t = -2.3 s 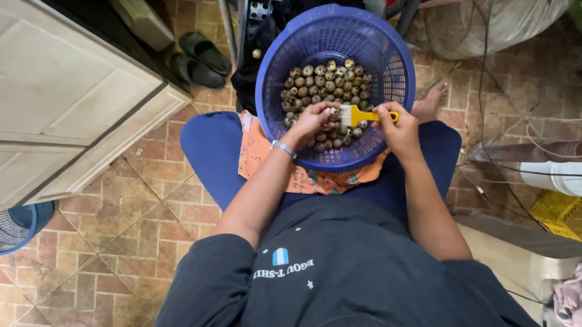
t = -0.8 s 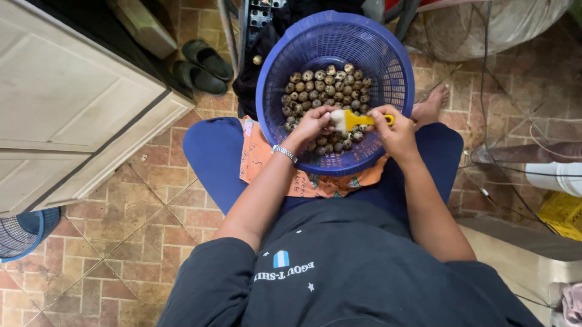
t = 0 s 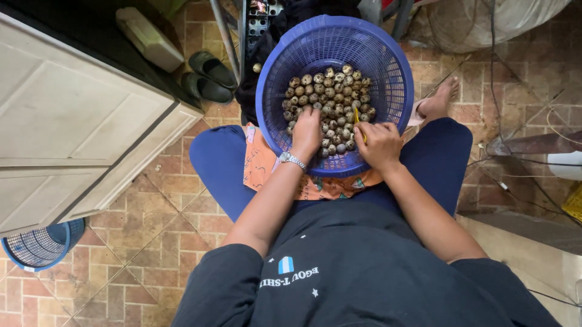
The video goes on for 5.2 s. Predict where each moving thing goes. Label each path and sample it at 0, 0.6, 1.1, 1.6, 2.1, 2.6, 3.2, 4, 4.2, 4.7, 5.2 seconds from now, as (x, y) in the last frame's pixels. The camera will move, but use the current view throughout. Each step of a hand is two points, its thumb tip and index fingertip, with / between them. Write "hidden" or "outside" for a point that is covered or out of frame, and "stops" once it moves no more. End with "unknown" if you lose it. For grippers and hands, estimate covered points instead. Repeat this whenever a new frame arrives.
yellow-handled brush with white bristles: (356, 118) (357, 120) (358, 121) (358, 120) (360, 120) (350, 116) (358, 109) (356, 108) (347, 114) (357, 108) (359, 105)
left hand: (320, 123)/(318, 115) (317, 125)/(318, 120) (330, 130)/(332, 122) (341, 144)/(339, 138) (341, 141)/(341, 135) (331, 114)/(333, 108) (326, 110)/(334, 106) stops
right hand: (354, 129)/(356, 126) (355, 129)/(356, 126) (356, 130)/(356, 127) (356, 129)/(356, 127) (359, 126)/(360, 116) (366, 115)/(360, 110) (374, 107)/(367, 102) (377, 103)/(370, 98) (364, 112)/(357, 107) (375, 105)/(368, 100) (380, 103)/(372, 98)

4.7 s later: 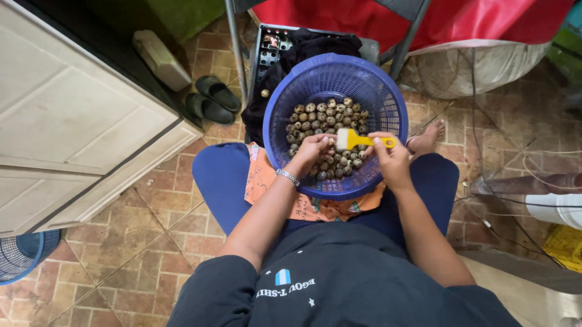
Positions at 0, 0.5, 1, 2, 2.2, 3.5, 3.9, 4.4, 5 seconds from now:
yellow-handled brush with white bristles: (360, 140) (362, 137) (354, 145) (360, 145) (356, 144) (383, 133) (359, 141) (357, 140) (366, 136)
right hand: (376, 139)/(370, 134) (381, 137)/(374, 132) (370, 142)/(364, 140) (371, 144)/(367, 140) (372, 140)/(365, 137) (399, 131)/(392, 127) (376, 137)/(368, 134) (373, 137)/(366, 134) (382, 135)/(376, 130)

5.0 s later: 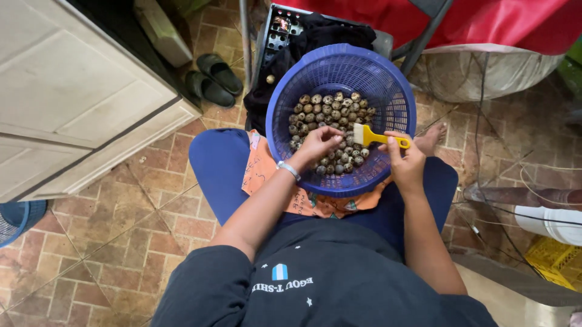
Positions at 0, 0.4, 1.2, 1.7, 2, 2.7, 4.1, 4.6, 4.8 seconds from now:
yellow-handled brush with white bristles: (376, 137) (371, 135) (355, 149) (385, 125) (361, 112) (389, 103) (379, 126) (354, 132) (352, 133)
left hand: (340, 138)/(340, 133) (333, 146)/(331, 135) (343, 162)/(342, 155) (343, 151)/(354, 123) (353, 169)/(378, 152) (355, 170)/(376, 154) (330, 150)/(332, 125) stops
right hand: (392, 138)/(387, 132) (388, 143)/(387, 136) (348, 159)/(340, 158) (374, 124)/(363, 120) (360, 105)/(344, 105) (393, 101)/(377, 85) (371, 134)/(363, 132) (362, 147)/(361, 133) (363, 148)/(364, 137)

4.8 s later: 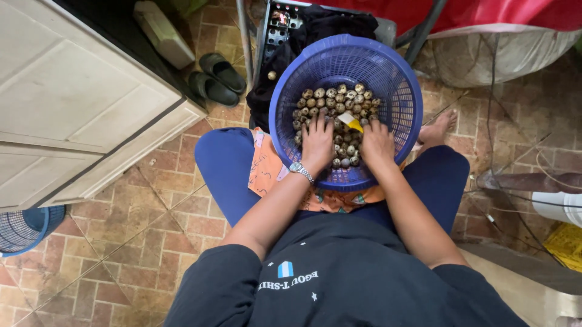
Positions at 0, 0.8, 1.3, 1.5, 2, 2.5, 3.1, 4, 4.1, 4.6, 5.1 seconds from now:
yellow-handled brush with white bristles: (354, 124) (362, 116) (353, 118) (354, 119) (381, 112) (358, 132) (360, 130) (360, 125) (363, 127) (359, 123) (357, 125)
left hand: (331, 142)/(331, 120) (336, 132)/(341, 120) (352, 143)/(351, 131) (353, 142)/(352, 133) (342, 133)/(343, 118) (336, 135)/(343, 116) (338, 134)/(339, 109) (340, 134)/(341, 109) (341, 135)/(342, 110) (334, 137)/(341, 112) (332, 139)/(340, 112)
right hand: (366, 138)/(366, 127) (376, 134)/(371, 124) (349, 135)/(346, 120) (350, 136)/(346, 120) (379, 123)/(380, 114) (369, 135)/(368, 133) (371, 135)/(368, 127) (371, 131)/(368, 123) (373, 132)/(371, 123) (370, 129)/(366, 119) (368, 131)/(364, 122)

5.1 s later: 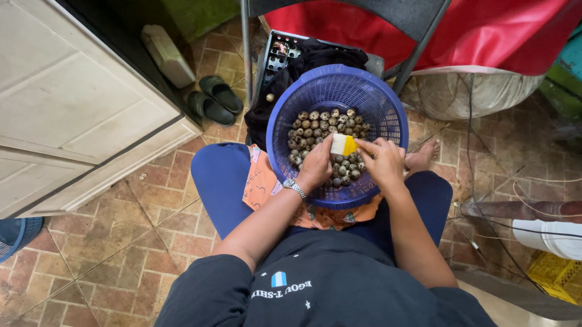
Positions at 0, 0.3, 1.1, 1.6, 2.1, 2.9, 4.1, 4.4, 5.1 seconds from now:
yellow-handled brush with white bristles: (349, 145) (355, 147) (348, 149) (344, 158) (341, 165) (342, 166) (373, 158) stops
left hand: (326, 158)/(334, 133) (335, 150)/(336, 131) (341, 154)/(339, 142) (339, 159)/(337, 149) (332, 164)/(331, 154) stops
right hand: (359, 151)/(356, 143) (366, 153)/(363, 145) (360, 155)/(356, 148) (354, 165)/(351, 158) (354, 177)/(348, 164) (352, 174)/(347, 161) (366, 152)/(365, 144) stops

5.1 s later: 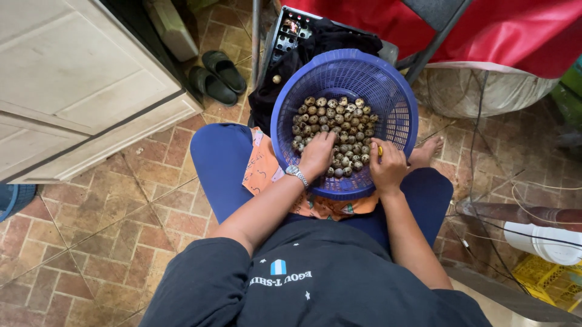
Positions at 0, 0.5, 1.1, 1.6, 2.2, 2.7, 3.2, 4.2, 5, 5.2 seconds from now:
left hand: (333, 150)/(332, 141) (333, 150)/(337, 143) (347, 166)/(345, 163) (347, 180)/(349, 172) (345, 177)/(349, 172) (349, 174)/(351, 171) (351, 174)/(350, 171) (345, 176)/(350, 174) stops

